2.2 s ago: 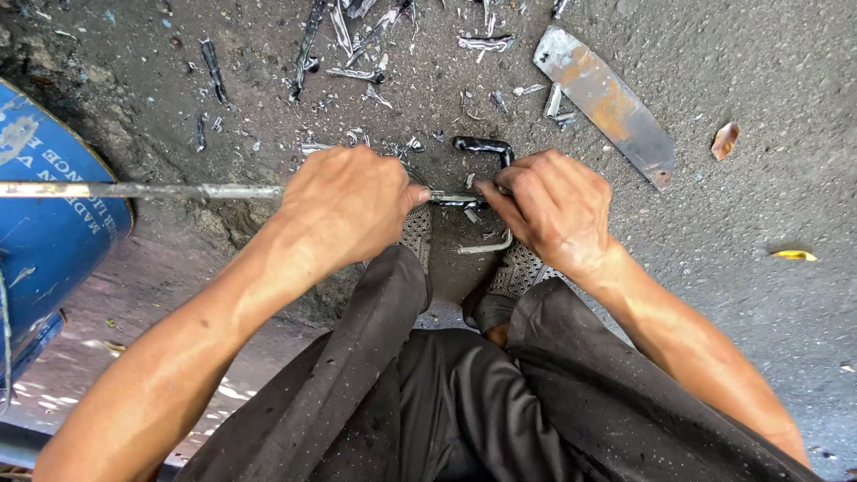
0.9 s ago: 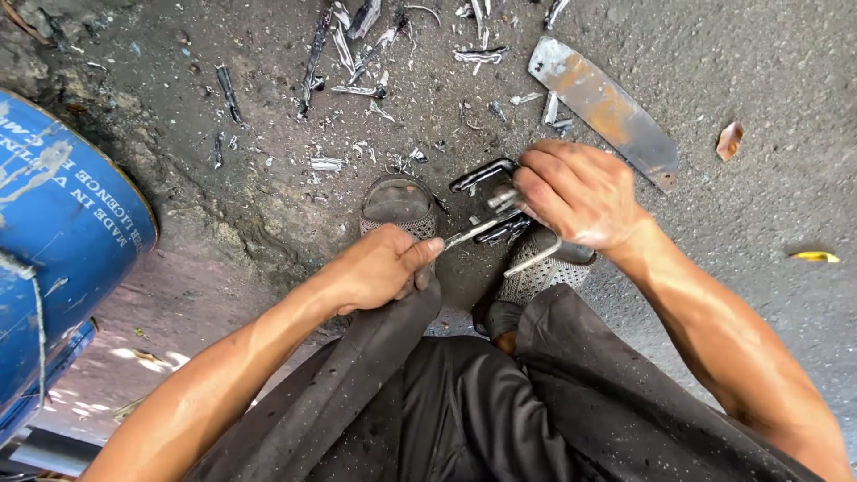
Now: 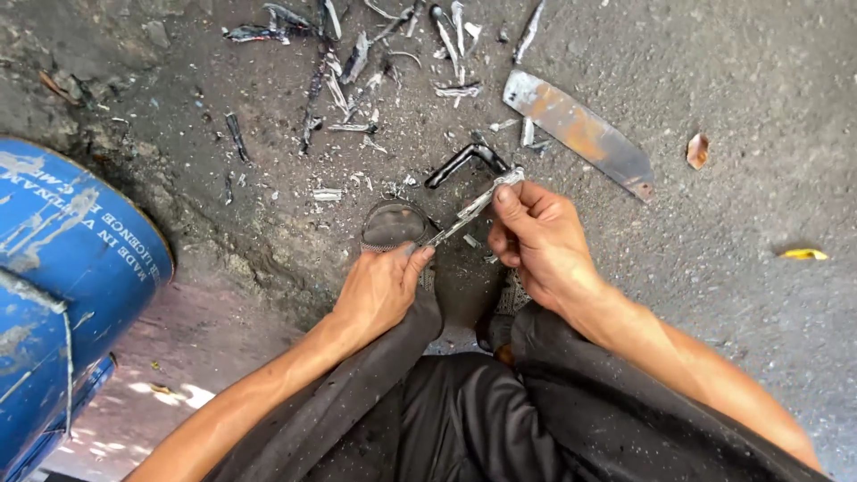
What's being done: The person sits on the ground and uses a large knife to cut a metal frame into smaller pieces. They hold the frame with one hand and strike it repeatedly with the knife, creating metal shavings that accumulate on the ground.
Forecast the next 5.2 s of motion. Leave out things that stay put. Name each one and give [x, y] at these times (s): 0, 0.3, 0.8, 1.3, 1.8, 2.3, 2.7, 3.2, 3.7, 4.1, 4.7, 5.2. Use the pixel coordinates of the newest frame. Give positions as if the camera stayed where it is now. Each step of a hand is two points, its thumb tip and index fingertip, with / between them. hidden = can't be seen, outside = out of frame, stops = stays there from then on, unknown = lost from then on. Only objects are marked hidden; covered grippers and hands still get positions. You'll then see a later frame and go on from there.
large rusty knife blade: [580, 133] [580, 133] [580, 133] [580, 133] [580, 133] [580, 133] [580, 133] [580, 124] [646, 69] [432, 163] [408, 152] [396, 159]
pronged metal frame with long rod: [453, 229] [455, 230] [453, 226] [431, 222] [442, 216] [445, 213] [446, 209] [448, 210] [433, 225] stops
left hand: [427, 249]/[405, 272] [429, 251]/[409, 279] [426, 250]/[400, 285] [417, 253]/[414, 230] [421, 217]/[434, 219] [427, 210]/[407, 207] [427, 203]/[409, 216] [427, 202]/[413, 212] [421, 257]/[403, 228] [413, 250]/[407, 236] stops
right hand: [503, 188]/[497, 213] [499, 193]/[491, 212] [505, 226]/[508, 226] [468, 183]/[462, 155] [473, 172]/[467, 150] [473, 178]/[469, 152] [476, 177]/[474, 150] [598, 162]/[627, 135] [655, 160]/[665, 164] [478, 199]/[512, 188] [439, 205]/[478, 206] [432, 205]/[469, 202]

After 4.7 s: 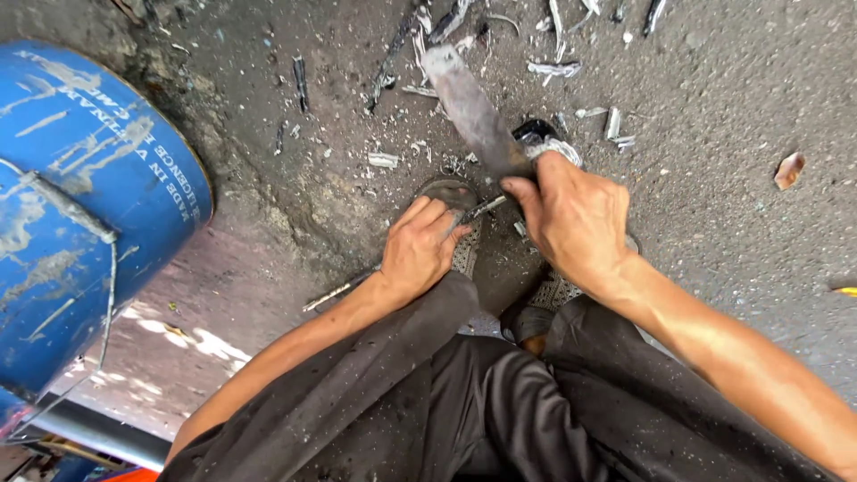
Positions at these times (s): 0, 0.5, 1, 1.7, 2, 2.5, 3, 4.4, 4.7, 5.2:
large rusty knife blade: [478, 120] [462, 126] [656, 80] [712, 105] [741, 87] [713, 105] [705, 108] stops
pronged metal frame with long rod: [482, 209] [481, 207] [488, 204] [522, 192] [517, 200] [520, 201] [533, 186] [539, 197] [540, 192] [548, 188]
left hand: [464, 229]/[465, 209] [464, 226]/[462, 210] [470, 192]/[466, 163] [557, 152]/[549, 165] [558, 170]/[540, 179] [553, 180]/[555, 196] [558, 178]/[541, 187] [568, 167]/[556, 157] [567, 152]/[541, 169] [574, 135]/[547, 164]
right hand: [503, 184]/[546, 191] [495, 182]/[535, 186] [652, 132]/[689, 158] [666, 196]/[691, 197] [708, 166]/[741, 159] [689, 173]/[740, 170] [561, 207]/[545, 226] [567, 201]/[553, 219] stops

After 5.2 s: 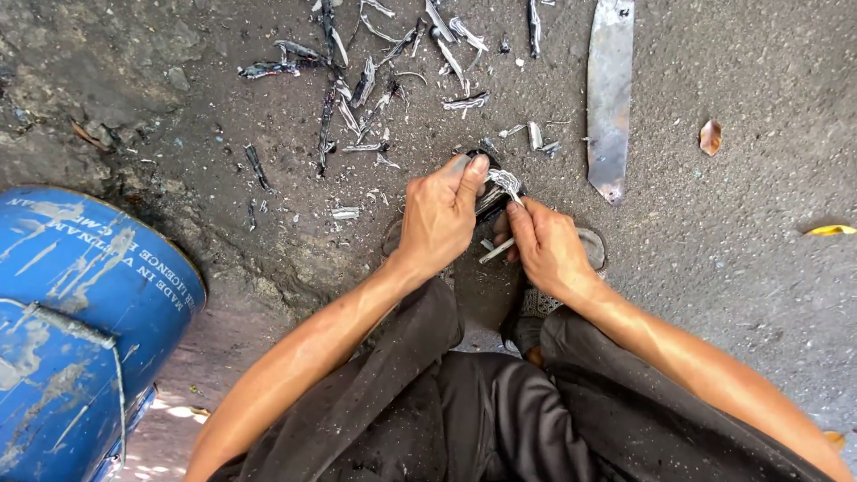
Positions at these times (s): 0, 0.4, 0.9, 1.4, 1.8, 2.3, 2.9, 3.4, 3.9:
large rusty knife blade: [611, 99] [611, 99] [611, 99] [615, 103] [554, 202] [461, 239] [473, 261] [470, 259] [493, 205]
pronged metal frame with long rod: [485, 206] [481, 203] [441, 230] [464, 216] [452, 229] [424, 244] [456, 203] [468, 197] [437, 182]
left hand: [481, 160]/[474, 187] [476, 155]/[473, 183] [437, 184]/[459, 212] [455, 189]/[457, 210] [428, 192]/[441, 219] [411, 216]/[408, 249] [430, 211]/[433, 242] [431, 217]/[428, 249] [453, 154]/[463, 188]
right hand: [511, 208]/[506, 227] [509, 207]/[503, 223] [613, 175]/[642, 165] [602, 181]/[626, 180] [569, 268]/[591, 217] [476, 293]/[491, 237] [460, 289]/[484, 287] [473, 289]/[475, 288] [500, 234]/[498, 234]

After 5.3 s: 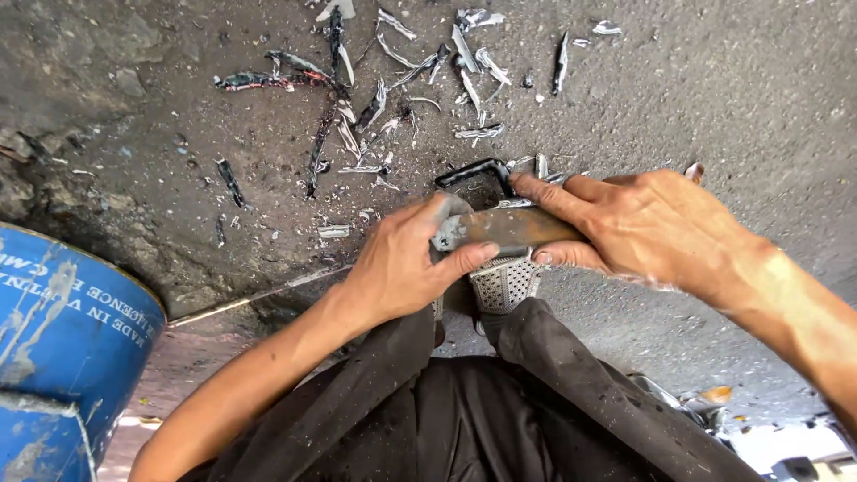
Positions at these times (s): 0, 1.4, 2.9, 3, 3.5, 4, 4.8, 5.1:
large rusty knife blade: [522, 229] [514, 189] [531, 190] [549, 205] [542, 222] [543, 214] [513, 209] [514, 198]
left hand: [491, 255]/[464, 215] [479, 184]/[439, 219] [507, 181]/[504, 154] [508, 173]/[513, 159] [535, 206]/[552, 185] [539, 194]/[548, 181] [370, 269]/[342, 266] [370, 268]/[344, 268]
right hand: [543, 264]/[518, 173] [540, 204]/[537, 174] [553, 204]/[551, 192] [561, 257]/[567, 204] [555, 264]/[563, 258] [569, 260]/[575, 255] [578, 264]/[580, 256] [555, 250]/[569, 245]

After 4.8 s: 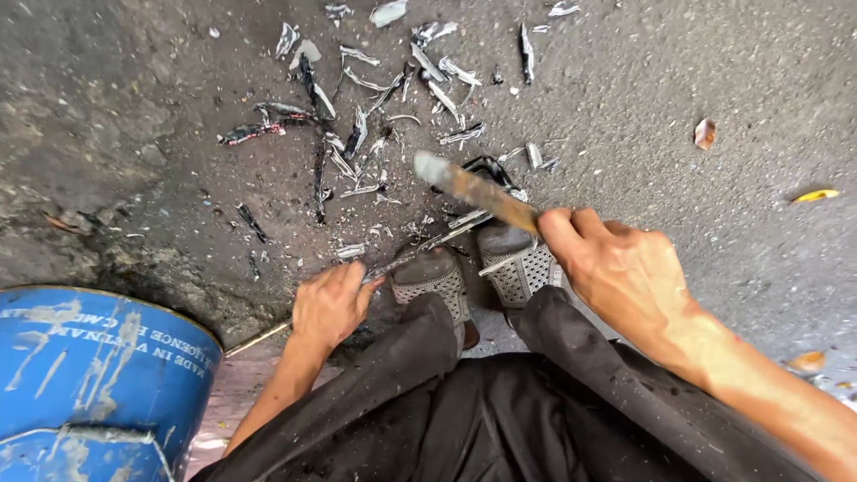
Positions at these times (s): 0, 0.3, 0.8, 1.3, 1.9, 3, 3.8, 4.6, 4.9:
large rusty knife blade: [489, 197] [489, 186] [519, 195] [513, 189] [489, 136] [568, 80] [562, 82] [569, 72] [564, 76]
pronged metal frame with long rod: [445, 237] [445, 239] [440, 229] [431, 227] [435, 227] [435, 232] [431, 235] [444, 218] [456, 217]
left hand: [379, 279]/[354, 280] [379, 278]/[355, 282] [373, 277]/[352, 279] [370, 276]/[348, 277] [372, 283]/[351, 285] [491, 226]/[501, 194] [495, 225]/[498, 192] [503, 217]/[484, 195] [479, 217]/[475, 196]
right hand: [570, 242]/[568, 233] [542, 231]/[557, 224] [531, 215]/[547, 208] [532, 210]/[549, 195] [536, 187]/[546, 174] [601, 156]/[633, 133] [564, 159]/[618, 117] [571, 141]/[621, 115] [575, 145]/[619, 117]

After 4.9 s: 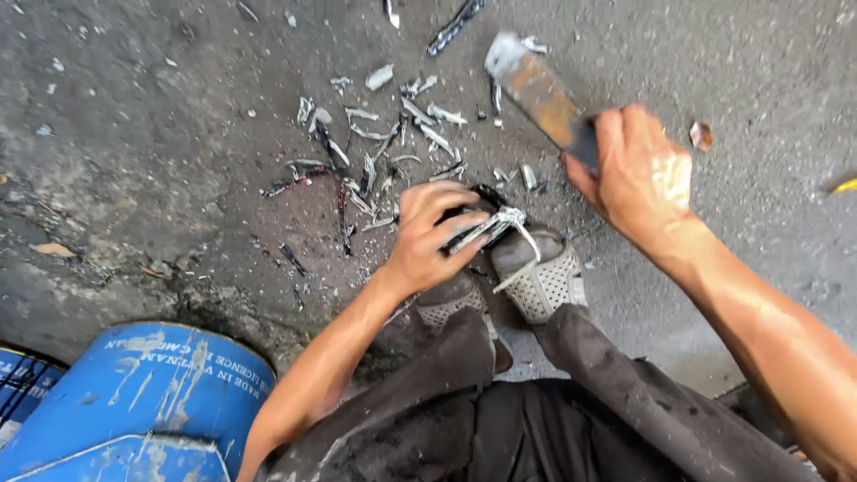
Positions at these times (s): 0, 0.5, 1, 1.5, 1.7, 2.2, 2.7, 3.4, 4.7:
large rusty knife blade: [546, 104] [570, 90] [577, 188] [562, 200] [549, 188] [474, 197] [484, 192] [551, 180] [489, 280]
pronged metal frame with long rod: [471, 238] [450, 252] [446, 248] [458, 241] [460, 240] [457, 242] [455, 239] [468, 238] [451, 280]
left hand: [487, 234]/[479, 216] [438, 241]/[426, 222] [436, 270]/[420, 253] [452, 258]/[441, 251] [451, 257]/[439, 253] [450, 257]/[438, 254] [446, 251]/[436, 252] [454, 222]/[453, 225] [479, 291]/[468, 295]
right hand: [569, 160]/[602, 130] [596, 153]/[605, 145] [618, 214]/[627, 198] [590, 220]/[617, 204] [575, 225]/[587, 211] [515, 248]/[497, 203] [512, 240]/[521, 228] [558, 233]/[573, 235] [534, 300]/[540, 293]

